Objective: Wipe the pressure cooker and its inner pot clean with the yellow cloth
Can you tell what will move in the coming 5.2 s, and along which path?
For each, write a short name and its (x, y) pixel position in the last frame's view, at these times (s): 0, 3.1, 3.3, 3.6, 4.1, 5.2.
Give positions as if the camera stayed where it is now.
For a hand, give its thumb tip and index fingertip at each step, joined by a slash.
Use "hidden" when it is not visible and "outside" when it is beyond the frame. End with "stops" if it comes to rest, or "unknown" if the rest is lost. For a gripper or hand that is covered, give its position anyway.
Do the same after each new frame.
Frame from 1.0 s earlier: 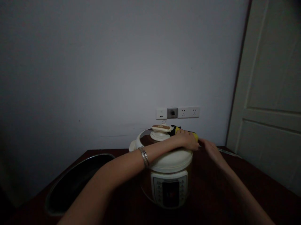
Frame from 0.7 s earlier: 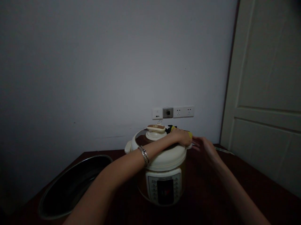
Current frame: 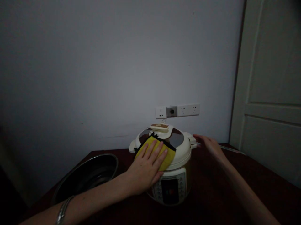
yellow cloth with black trim: (155, 152) (133, 141) (131, 149) (133, 144) (130, 153) (136, 157)
left hand: (163, 173)/(167, 150) (135, 149)/(139, 144) (133, 156)/(137, 146) (134, 152)/(138, 143) (130, 168)/(137, 155) (138, 155)/(140, 151)

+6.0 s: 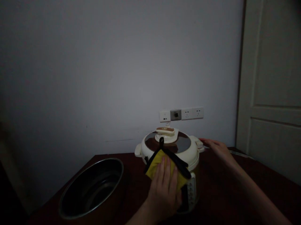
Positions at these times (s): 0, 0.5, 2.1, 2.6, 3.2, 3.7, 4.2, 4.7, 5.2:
yellow cloth with black trim: (167, 167) (180, 149) (197, 137) (194, 135) (191, 138) (172, 126) (174, 130) (173, 127) (175, 136)
left hand: (178, 189)/(177, 167) (189, 152)/(195, 151) (141, 142)/(144, 142) stops
right hand: (204, 141)/(199, 141) (196, 150)/(188, 141) (194, 135)/(192, 139) (194, 135)/(191, 135) (194, 139)/(190, 133) (169, 126)/(170, 128) (171, 131)/(168, 129) (170, 125)/(168, 129) (171, 141)/(171, 137)

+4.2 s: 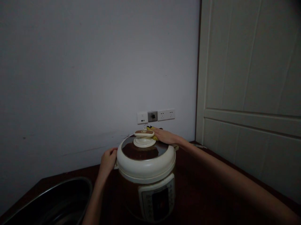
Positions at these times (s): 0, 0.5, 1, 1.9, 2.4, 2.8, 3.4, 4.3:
yellow cloth with black trim: (153, 133) (152, 129) (155, 139) (154, 145) (160, 141) (158, 134) (157, 136) (160, 137)
right hand: (150, 134)/(147, 132) (148, 128)/(146, 132) (151, 145)/(150, 140) (147, 157)/(147, 146) (157, 143)/(153, 140) (156, 132)/(154, 133) (155, 136)/(153, 136) (160, 137)/(157, 139)

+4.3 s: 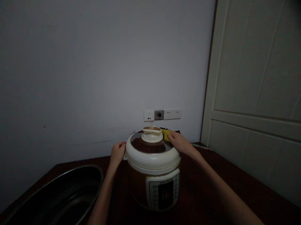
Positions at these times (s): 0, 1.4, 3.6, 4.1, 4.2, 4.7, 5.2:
yellow cloth with black trim: (167, 134) (160, 155) (144, 133) (142, 134) (142, 134) (140, 137) (156, 143)
left hand: (125, 144)/(129, 144) (167, 170)/(163, 149) (147, 131)/(152, 130) (144, 131)/(146, 135) unknown
right hand: (168, 134)/(164, 136) (185, 134)/(180, 128) (177, 136)/(173, 135) stops

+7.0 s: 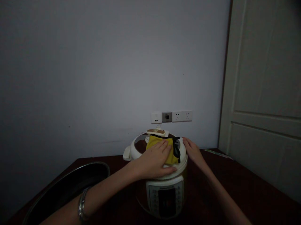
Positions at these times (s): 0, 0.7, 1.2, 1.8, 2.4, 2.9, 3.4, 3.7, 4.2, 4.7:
yellow cloth with black trim: (163, 149) (158, 131) (159, 131) (158, 131) (163, 130) (162, 129) (157, 119) (162, 130) hidden hidden
left hand: (177, 171)/(173, 147) (162, 136)/(162, 134) (159, 128)/(162, 129) (157, 126)/(159, 131) (164, 130)/(163, 136) (164, 135)/(164, 134) (163, 116)/(160, 119) (164, 127)/(166, 128) unknown

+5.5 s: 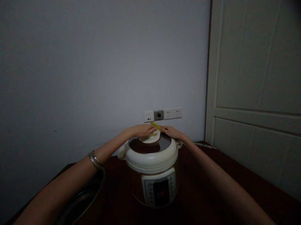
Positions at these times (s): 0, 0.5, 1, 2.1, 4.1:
yellow cloth with black trim: (158, 127) (166, 139) (165, 134) (137, 152) (140, 171)
left hand: (157, 130)/(157, 132) (153, 124)/(156, 128) (130, 131)/(133, 133) unknown
right hand: (159, 128)/(154, 127) (165, 149)/(160, 143) (165, 138)/(161, 135) (138, 166)/(132, 159) (147, 187)/(138, 180)

